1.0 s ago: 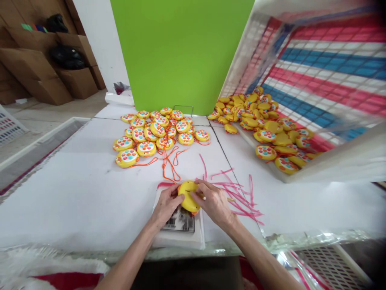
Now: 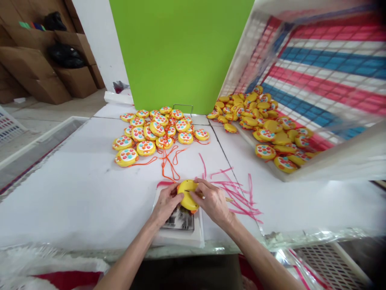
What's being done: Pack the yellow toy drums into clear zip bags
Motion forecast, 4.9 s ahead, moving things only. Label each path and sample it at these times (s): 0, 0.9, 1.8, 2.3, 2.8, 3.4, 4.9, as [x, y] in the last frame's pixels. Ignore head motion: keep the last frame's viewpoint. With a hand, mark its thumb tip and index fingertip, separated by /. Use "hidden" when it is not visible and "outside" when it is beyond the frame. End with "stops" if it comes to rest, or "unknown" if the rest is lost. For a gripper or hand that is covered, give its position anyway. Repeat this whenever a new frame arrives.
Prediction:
yellow toy drum: [189, 196] [190, 197] [196, 191] [198, 188] [200, 196] [185, 181] [181, 221]
thin wooden-handled brush: [209, 196] [210, 194] [296, 212] stops
left hand: [184, 194]/[186, 183] [185, 195]/[187, 185] [185, 197]/[188, 197] [181, 198]/[185, 198] [178, 197]/[184, 189] [183, 199]/[184, 201] [172, 192]/[177, 198]
right hand: [194, 191]/[196, 195] [197, 187]/[197, 188] [198, 184]/[196, 182] [201, 188]/[200, 181] [204, 194]/[202, 183] [191, 187]/[189, 176] [176, 188]/[175, 192]

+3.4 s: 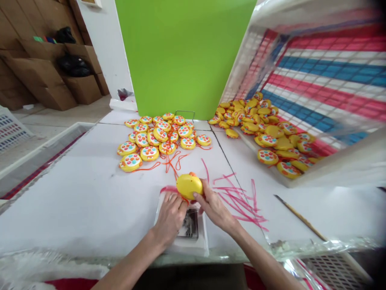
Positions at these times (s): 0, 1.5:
yellow toy drum: [189, 187] [186, 228]
left hand: [187, 205]/[188, 207] [177, 198]/[182, 204]
right hand: [195, 192]/[193, 182] [180, 194]/[179, 197]

